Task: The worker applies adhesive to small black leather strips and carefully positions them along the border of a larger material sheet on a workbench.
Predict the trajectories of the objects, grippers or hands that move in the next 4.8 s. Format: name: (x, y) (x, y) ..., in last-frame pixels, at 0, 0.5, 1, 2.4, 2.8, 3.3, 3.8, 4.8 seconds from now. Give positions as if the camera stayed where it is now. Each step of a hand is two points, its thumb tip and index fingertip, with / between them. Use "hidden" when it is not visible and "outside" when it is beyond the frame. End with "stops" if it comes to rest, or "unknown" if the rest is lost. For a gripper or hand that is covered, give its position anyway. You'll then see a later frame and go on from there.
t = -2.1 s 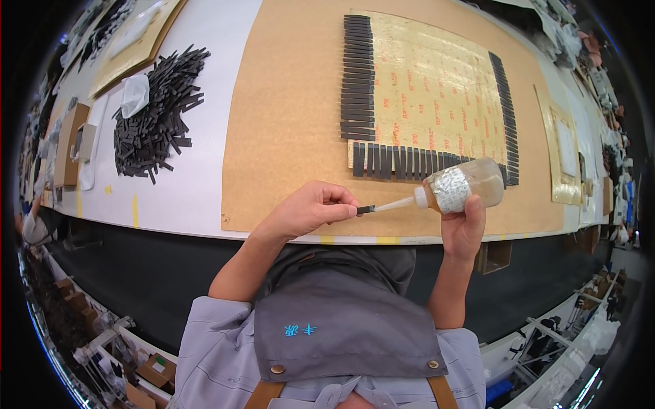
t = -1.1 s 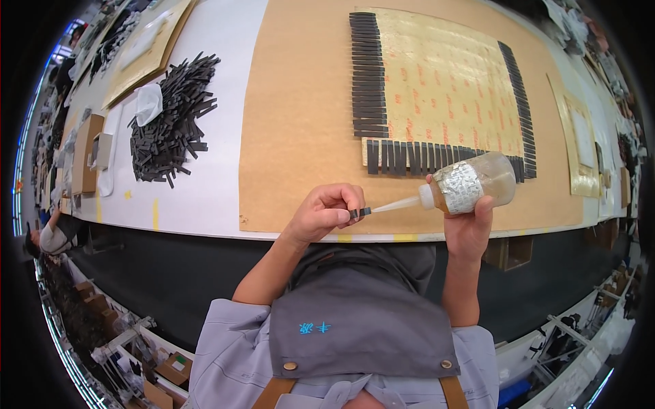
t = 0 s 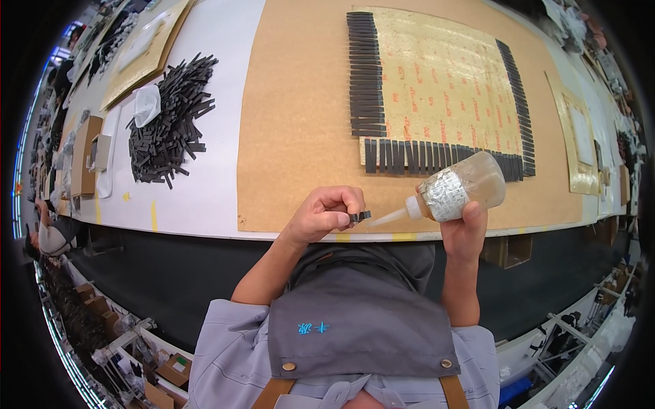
clear glue squeeze bottle: (454, 190) (456, 190) (458, 190) (518, 177) (517, 176) (507, 173) (508, 178) (490, 170)
small black leather strip: (359, 217) (359, 219) (359, 217) (360, 14) stops
small black leather strip: hidden hidden hidden hidden hidden (208, 112) (227, 99) (357, 189)
left hand: (348, 219)/(350, 221) (347, 221)/(348, 224) (347, 218)/(348, 223) (357, 16)/(354, 17) outside/(335, 1) (203, 108)/(205, 105) (225, 109)/(227, 105) (358, 189)/(361, 185)

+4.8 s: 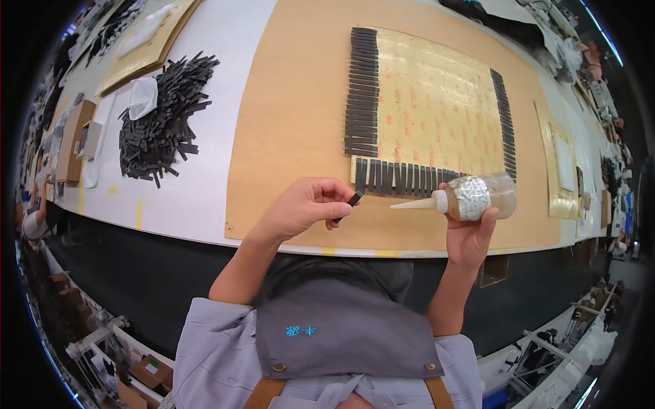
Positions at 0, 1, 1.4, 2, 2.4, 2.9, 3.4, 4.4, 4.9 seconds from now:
clear glue squeeze bottle: (474, 197) (459, 204) (457, 204) (463, 205) (459, 207) (466, 207) (451, 208) (455, 216) (449, 208)
small black leather strip: (348, 207) (368, 224) (368, 225) (369, 224) (368, 222) (352, 217) (355, 229) (359, 237) (354, 230)
left hand: (349, 207)/(352, 203) (360, 225)/(360, 227) (359, 226)/(359, 227) (360, 224)/(360, 225) (359, 223)/(360, 224) (347, 218)/(351, 217) (345, 232)/(346, 232) (346, 240)/(348, 240) (347, 235)/(349, 237)
right hand: (501, 215)/(482, 180) (480, 217)/(467, 186) (478, 217)/(464, 187) (482, 218)/(469, 187) (481, 219)/(469, 189) (490, 223)/(471, 185) (474, 225)/(456, 189) (477, 233)/(460, 198) (474, 230)/(460, 195)

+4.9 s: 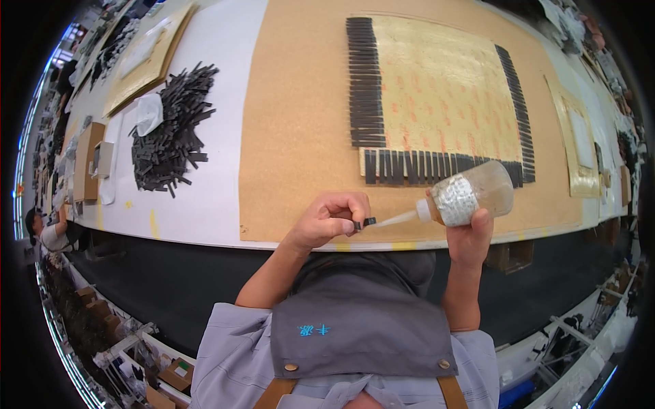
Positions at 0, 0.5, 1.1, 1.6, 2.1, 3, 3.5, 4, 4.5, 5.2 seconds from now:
clear glue squeeze bottle: (464, 196) (520, 212) (540, 212) (537, 199) (535, 201) (532, 214) (531, 226) (524, 234) (510, 220) (508, 200)
glossy yellow sheet edged with black strips: (444, 98) (444, 98) (444, 98) (444, 98) (444, 98) (454, 114) (437, 87) (418, 85) (419, 77) (408, 73)
small black leather strip: (364, 223) (359, 144) (363, 27) (369, 28) (370, 30) hidden hidden hidden hidden hidden
left hand: (357, 228)/(361, 230) (347, 151)/(349, 145) (361, 25)/(357, 27) (367, 26)/(363, 28) (369, 28)/(366, 30) (398, 37)/(395, 35) (344, 60)/(338, 64) (347, 113)/(346, 119) (351, 98)/(355, 90) (101, 344)/(48, 306)
right hand: (490, 219)/(475, 182) (536, 228)/(518, 190) (556, 231)/(540, 194) (554, 217)/(538, 183) (552, 218)/(533, 186) (547, 237)/(533, 199) (547, 250)/(529, 208) (542, 259)/(531, 213) (533, 241)/(517, 199) (527, 221)/(507, 185)

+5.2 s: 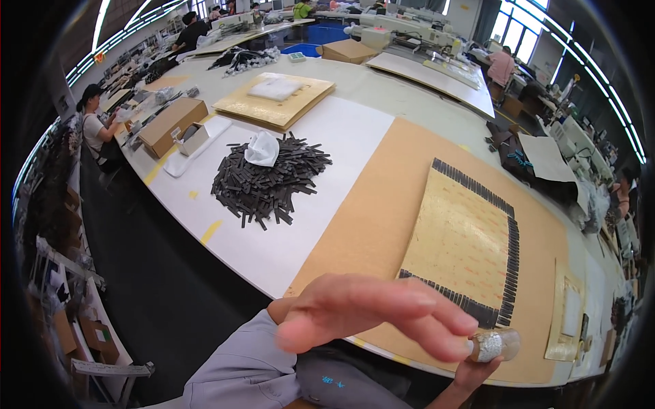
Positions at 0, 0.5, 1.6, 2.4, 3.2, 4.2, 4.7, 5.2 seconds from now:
clear glue squeeze bottle: (492, 346) (494, 352) (489, 352) (492, 352) (484, 353) (493, 338) (490, 325) (493, 330)
glossy yellow sheet edged with black strips: (464, 241) (464, 241) (464, 241) (464, 241) (473, 255) (464, 246) (470, 248) (470, 248)
small black leather strip: hidden hidden hidden hidden hidden hidden (318, 193) (365, 239)
left hand: (304, 322)/(442, 285) (272, 397)/outside outside (507, 398)/(531, 363) (417, 241)/(423, 231) (423, 243)/(427, 234) (311, 190)/(315, 189) (361, 236)/(369, 233)
right hand: (502, 361)/(495, 335) (505, 367)/(498, 339) (501, 370)/(496, 341) (507, 373)/(503, 343) (497, 367)/(488, 341) (505, 350)/(499, 325) (502, 335)/(493, 312) (505, 338)/(500, 313)

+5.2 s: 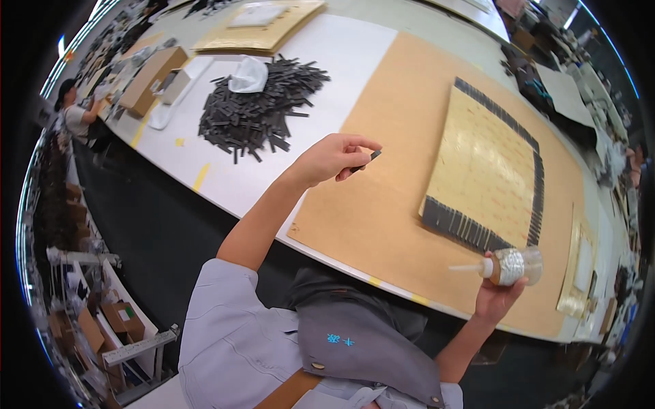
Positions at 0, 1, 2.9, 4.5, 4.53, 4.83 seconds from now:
clear glue squeeze bottle: (512, 266) (505, 268) (490, 265) (498, 268) stops
small black leather strip: (366, 161) (384, 216) hidden (422, 256) stops
left hand: (362, 157)/(370, 154) (378, 216)/(377, 211) unknown
right hand: (524, 277)/(518, 247) (520, 283)/(513, 255) (503, 277)/(497, 254) (512, 284)/(505, 256) stops

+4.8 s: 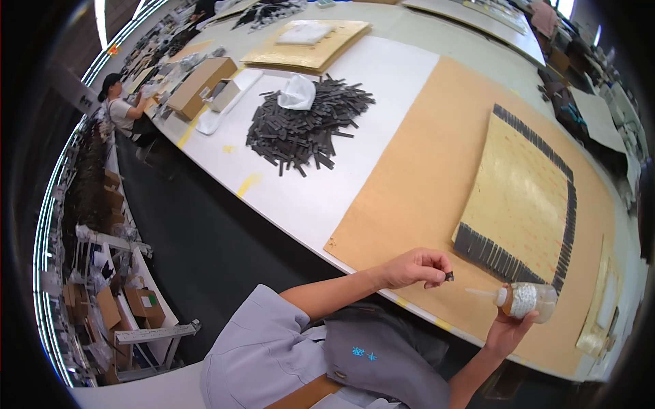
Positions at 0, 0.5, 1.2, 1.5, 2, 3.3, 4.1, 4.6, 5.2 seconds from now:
clear glue squeeze bottle: (526, 302) (516, 297) (508, 296) (512, 298) (511, 299) hidden (523, 306) (526, 300) (521, 297)
small black leather strip: (448, 276) (443, 286) (443, 286) (443, 288) (444, 287) (463, 214) (462, 221) stops
small black leather strip: hidden hidden hidden hidden hidden hidden (340, 135) (401, 196) (432, 268)
left hand: (441, 277)/(443, 277) (431, 284)/(430, 287) (432, 284)/(429, 287) (432, 285)/(429, 288) (432, 284)/(429, 287) (461, 209)/(457, 205) (339, 131)/(338, 129) (395, 191)/(395, 190) (424, 270)/(424, 271)
right hand: (536, 315)/(535, 286) (527, 316)/(523, 284) (519, 313)/(517, 284) stops

